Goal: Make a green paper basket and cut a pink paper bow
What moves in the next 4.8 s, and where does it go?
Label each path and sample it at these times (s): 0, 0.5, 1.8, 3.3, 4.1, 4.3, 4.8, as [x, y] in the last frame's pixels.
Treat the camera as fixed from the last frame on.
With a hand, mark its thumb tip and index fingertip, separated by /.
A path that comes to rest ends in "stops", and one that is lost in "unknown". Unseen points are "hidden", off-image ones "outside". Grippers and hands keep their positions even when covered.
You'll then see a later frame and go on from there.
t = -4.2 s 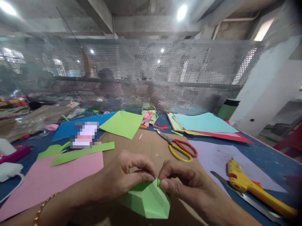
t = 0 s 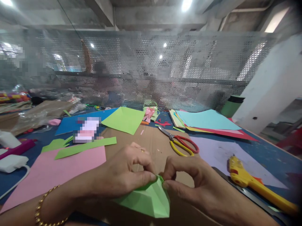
folded green paper basket: [147, 198] [149, 203] [145, 184] [146, 166] [155, 160] stops
left hand: [157, 176]/[153, 185] [157, 181]/[151, 190] [152, 167]/[154, 170] [150, 151]/[153, 154] [158, 157]/[153, 132] [158, 155]/[153, 135] [160, 154]/[157, 141]
right hand: [164, 182]/[170, 190] [163, 190]/[167, 193] [166, 171]/[163, 177] [164, 177]/[157, 158] [164, 167]/[155, 156] [164, 166]/[154, 157] [162, 166]/[151, 155]

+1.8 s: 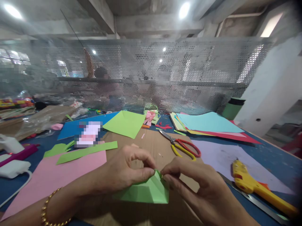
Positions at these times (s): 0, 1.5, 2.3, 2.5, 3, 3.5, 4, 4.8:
folded green paper basket: [146, 190] [147, 171] [156, 165] [156, 164] [154, 165] [154, 166] [151, 162] [150, 163]
left hand: [153, 172]/[155, 175] [150, 156]/[153, 159] [158, 162]/[153, 136] [159, 160]/[154, 139] [160, 159]/[157, 145] [159, 159]/[156, 144] [154, 152]/[152, 141] [153, 151]/[150, 140]
right hand: [167, 177]/[164, 183] [164, 182]/[158, 162] [164, 172]/[156, 161] [165, 171]/[154, 161] [163, 171]/[151, 160] [163, 173]/[152, 161] [162, 174]/[153, 155] [158, 172]/[155, 156]

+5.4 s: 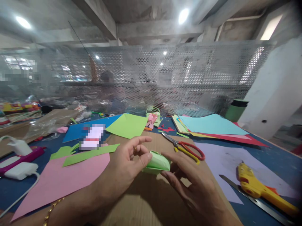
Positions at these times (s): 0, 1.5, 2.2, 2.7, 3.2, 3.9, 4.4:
folded green paper basket: [155, 163] [162, 149] [162, 163] [167, 161] [166, 163] [156, 151] [158, 158]
left hand: [153, 152]/[152, 140] [177, 174]/[178, 161] [159, 170]/[170, 165] [160, 164]/[158, 138] [167, 184]/[170, 177] [160, 157]/[156, 170] [167, 161]/[163, 175]
right hand: [165, 169]/[161, 156] [169, 173]/[163, 157] [185, 158]/[168, 158] [186, 166]/[175, 148] [181, 168]/[172, 147] [174, 162]/[169, 150] [165, 172]/[163, 166]

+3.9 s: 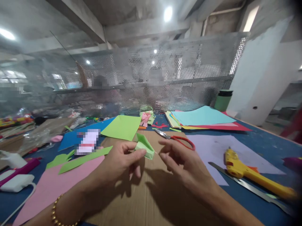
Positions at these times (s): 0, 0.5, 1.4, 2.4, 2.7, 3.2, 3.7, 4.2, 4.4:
folded green paper basket: [144, 147] [147, 153] [145, 151] [145, 152] [145, 153] [151, 144] [150, 138] [152, 153] [154, 157]
left hand: [148, 152]/[146, 164] [153, 155]/[152, 168] [152, 156]/[153, 166] [150, 165]/[155, 166] [151, 168]/[155, 167] [138, 145]/[145, 142] [144, 148]/[142, 129] [145, 159]/[146, 150] [146, 164]/[148, 153]
right hand: [161, 155]/[157, 145] [154, 165]/[153, 160] [155, 164]/[152, 159] [157, 164]/[152, 159] [156, 164]/[151, 159] [159, 151]/[158, 151] [163, 145]/[162, 150] [174, 148]/[169, 133] [172, 151]/[162, 143]

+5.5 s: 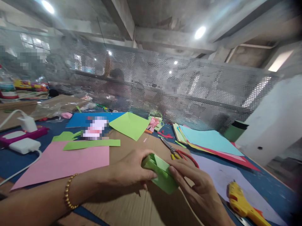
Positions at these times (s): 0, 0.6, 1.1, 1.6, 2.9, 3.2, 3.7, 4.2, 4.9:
folded green paper basket: [161, 173] [158, 169] [161, 174] [156, 157] [159, 160] [161, 162] [168, 157] [169, 156] [170, 158]
left hand: [155, 176]/[159, 167] [158, 174]/[161, 165] [160, 153]/[162, 159] [152, 141]/[156, 146] [155, 147]/[157, 150] [154, 144]/[159, 152] [155, 143]/[155, 155] [155, 142]/[158, 156] [158, 148]/[161, 157]
right hand: [171, 169]/[160, 163] [167, 174]/[159, 156] [168, 175]/[164, 153] [173, 167]/[172, 146] [184, 155]/[170, 166] [174, 162]/[169, 168] [182, 156]/[172, 150] [182, 157]/[174, 156] [179, 157]/[171, 155]

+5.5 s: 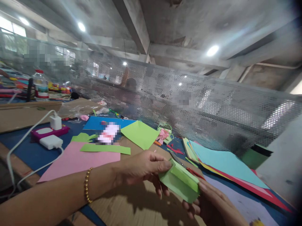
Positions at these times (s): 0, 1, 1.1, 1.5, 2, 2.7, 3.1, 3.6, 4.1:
folded green paper basket: [180, 181] [185, 179] [186, 178] [185, 178] [178, 177] [179, 180] [180, 182] [179, 184] [177, 179]
left hand: [174, 163]/[174, 179] [175, 175]/[178, 176] [174, 174]/[178, 171] [175, 166]/[174, 174] [176, 170]/[173, 152] [171, 163]/[173, 164] [172, 165]/[173, 165] [172, 167]/[174, 167] [169, 163]/[171, 163]
right hand: [193, 182]/[182, 173] [200, 179]/[188, 171] [200, 179]/[188, 170] [200, 180]/[189, 171] [192, 178]/[182, 171] [206, 188]/[185, 172] [205, 191]/[184, 178] [203, 188]/[180, 179] [200, 185]/[180, 181]

